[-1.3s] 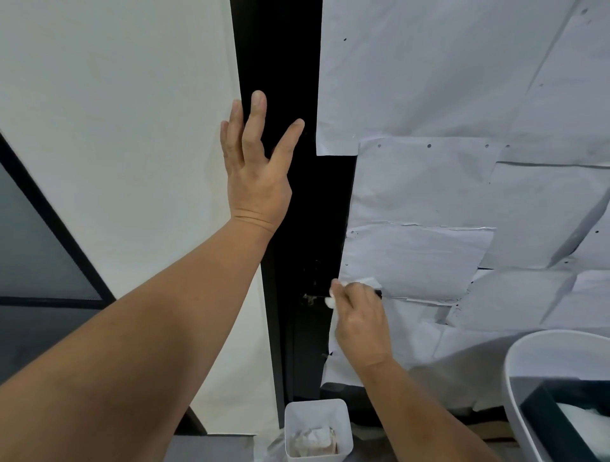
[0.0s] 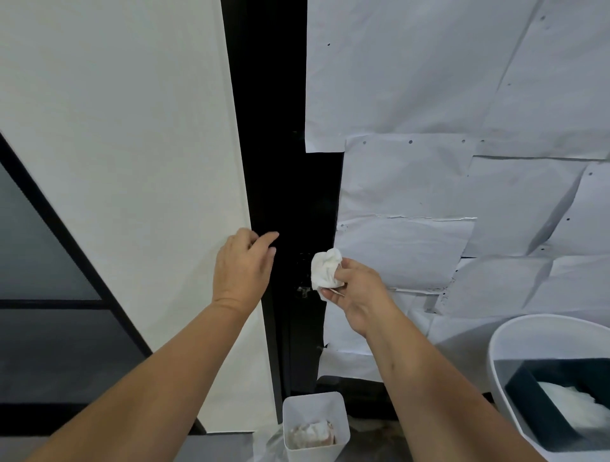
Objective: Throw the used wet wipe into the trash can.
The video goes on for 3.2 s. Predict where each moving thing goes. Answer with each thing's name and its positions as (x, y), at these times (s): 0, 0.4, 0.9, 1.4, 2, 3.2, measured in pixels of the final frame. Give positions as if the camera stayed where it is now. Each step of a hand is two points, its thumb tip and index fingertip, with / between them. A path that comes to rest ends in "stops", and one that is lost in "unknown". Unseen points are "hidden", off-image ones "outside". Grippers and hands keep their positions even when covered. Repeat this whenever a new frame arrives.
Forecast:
white wet wipe: (326, 269) (307, 271) (306, 277) (303, 307) (329, 351) (321, 419)
left hand: (268, 249)/(271, 230) (289, 267)/(294, 280) (272, 252)/(284, 259) (271, 281)/(275, 284) (299, 342)/(303, 339) (300, 420)/(308, 411)
right hand: (333, 276)/(327, 261) (321, 278)/(309, 263) (333, 278)/(325, 274) (341, 314)/(327, 304) (363, 351)/(350, 340) (343, 421)/(331, 406)

